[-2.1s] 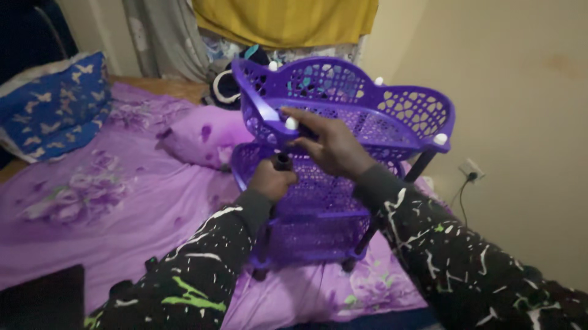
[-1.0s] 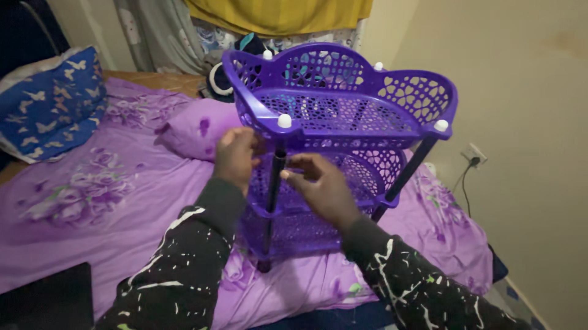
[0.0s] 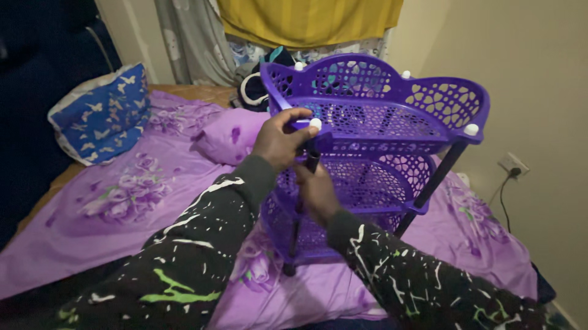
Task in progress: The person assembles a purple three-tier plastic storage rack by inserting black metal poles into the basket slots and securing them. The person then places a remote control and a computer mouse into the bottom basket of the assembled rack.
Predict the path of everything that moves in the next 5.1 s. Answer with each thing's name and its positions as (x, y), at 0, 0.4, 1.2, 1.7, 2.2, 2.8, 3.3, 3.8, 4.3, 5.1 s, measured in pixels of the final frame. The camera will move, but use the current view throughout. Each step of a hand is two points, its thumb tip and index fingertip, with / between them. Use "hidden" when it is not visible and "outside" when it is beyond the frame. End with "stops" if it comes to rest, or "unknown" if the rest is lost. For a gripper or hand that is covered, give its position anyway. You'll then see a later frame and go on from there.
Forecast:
black metal pole: (306, 182) (308, 184) (321, 182) (343, 189) (328, 182) (304, 182) (330, 179) (330, 193) (330, 218) (323, 177)
right hand: (296, 167)/(296, 172) (298, 162)/(301, 170) (319, 181)/(325, 166) (334, 199)/(324, 192) (306, 193)/(307, 199) (296, 196)/(301, 194) (310, 190)/(311, 193) (313, 209)/(326, 196) (329, 208)/(319, 193) (312, 180)/(316, 177)

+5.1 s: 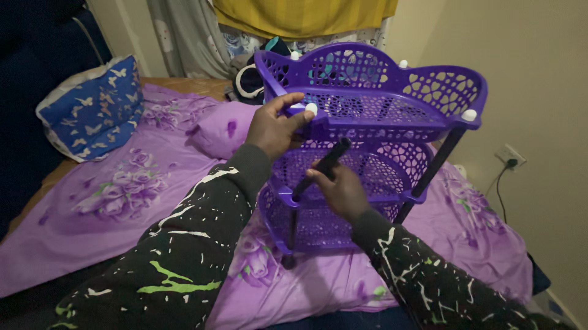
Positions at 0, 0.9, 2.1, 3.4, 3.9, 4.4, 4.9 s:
black metal pole: (321, 170) (307, 168) (300, 173) stops
left hand: (310, 116)/(305, 98) (309, 115)/(304, 98) (310, 116)/(304, 98) (312, 123)/(312, 119) stops
right hand: (310, 173)/(314, 170) (299, 174)/(306, 157) (291, 175)/(301, 170) (295, 164)/(291, 172) (292, 167)/(290, 172) (290, 173)/(288, 180) (292, 173)/(288, 179)

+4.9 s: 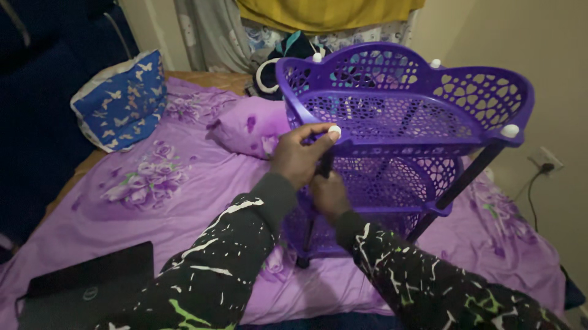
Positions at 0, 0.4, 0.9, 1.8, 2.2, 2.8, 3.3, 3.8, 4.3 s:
purple three-tier plastic rack: (386, 161) (383, 160) (386, 159) (409, 152) (412, 150) (415, 153) (410, 152) (408, 150) (359, 151)
black metal pole: (469, 176) (469, 176) (469, 176) (458, 178) (447, 172) (456, 172) (458, 174) (476, 174) (463, 177)
left hand: (335, 135)/(334, 129) (330, 134)/(325, 125) (341, 133)/(326, 107) (520, 141)/(511, 125) (510, 145)/(505, 120) (512, 140)/(504, 119) (504, 137)/(499, 114) (481, 148)/(476, 140) (414, 235)/(407, 200)
right hand: (312, 179)/(308, 184) (320, 203)/(330, 184) (395, 204)/(396, 198) (438, 166)/(438, 163) (424, 173)/(423, 167) (433, 172)/(430, 170) (438, 167)/(433, 176) (451, 169)/(446, 170) (433, 168)/(438, 183)

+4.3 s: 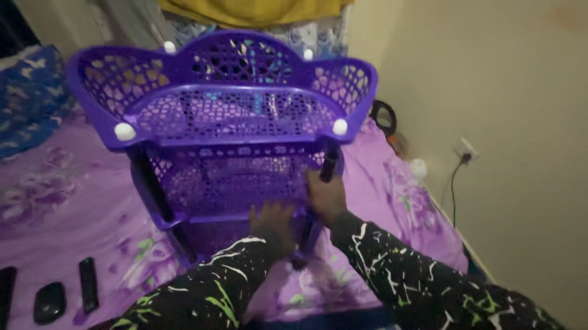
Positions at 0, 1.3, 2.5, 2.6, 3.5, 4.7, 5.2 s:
black metal pole: (324, 181) (321, 180) (315, 230) (311, 227) (295, 200) (299, 203) (308, 196)
left hand: (292, 245)/(289, 205) (292, 251)/(287, 207) (310, 235)/(323, 215) (311, 237)/(320, 213) (277, 191)/(279, 183) (279, 205)/(272, 206) (288, 198)/(290, 195)
right hand: (306, 170)/(310, 187) (299, 180)/(309, 198) (305, 223)/(292, 219) (301, 218)/(285, 220) (310, 186)/(304, 196) (318, 187)/(315, 194) (324, 183)/(323, 191)

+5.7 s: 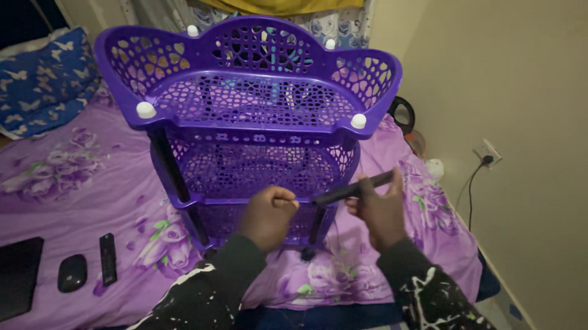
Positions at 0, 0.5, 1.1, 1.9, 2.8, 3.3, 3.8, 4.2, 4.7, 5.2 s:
black metal pole: (355, 189) (371, 168) (344, 170) (339, 172) (337, 169) (341, 171) (342, 170) (343, 174) (337, 171) (369, 169)
left hand: (295, 205)/(294, 202) (324, 206)/(321, 191) (325, 205)/(322, 191) (326, 206)/(319, 189) (325, 206)/(318, 189) (327, 204)/(326, 196) (345, 121)/(353, 133) (334, 143)/(350, 156) (327, 201)/(331, 193) (324, 209)/(313, 181)
right hand: (362, 179)/(395, 170) (364, 170)/(411, 149) (338, 175)/(344, 160) (334, 178)/(335, 166) (330, 173)/(335, 161) (340, 175)/(335, 169) (333, 168)/(328, 166) (330, 162)/(328, 169) (317, 161)/(329, 174) (355, 164)/(358, 172)

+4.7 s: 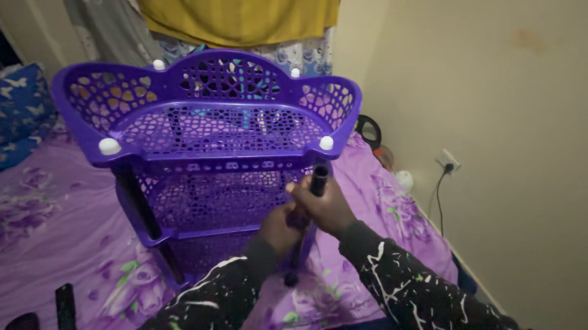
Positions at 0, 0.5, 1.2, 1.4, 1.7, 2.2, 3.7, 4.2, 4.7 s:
black metal pole: (311, 196) (342, 192) (325, 193) (319, 195) (311, 197) (308, 195) (313, 189) stops
left hand: (306, 226)/(309, 217) (303, 234)/(290, 207) (299, 229)/(295, 217) (297, 229)/(295, 217) (297, 228)/(294, 215) (297, 233)/(301, 215) (335, 156)/(326, 135) (330, 147)/(322, 129) (332, 154)/(325, 135)
right hand: (291, 188)/(304, 200) (328, 189)/(333, 196) (310, 198)/(318, 198) (309, 203)/(312, 192) (305, 207)/(304, 193) (302, 207)/(301, 194) (299, 186)/(294, 191) (298, 188)/(300, 203) (301, 188)/(300, 198)

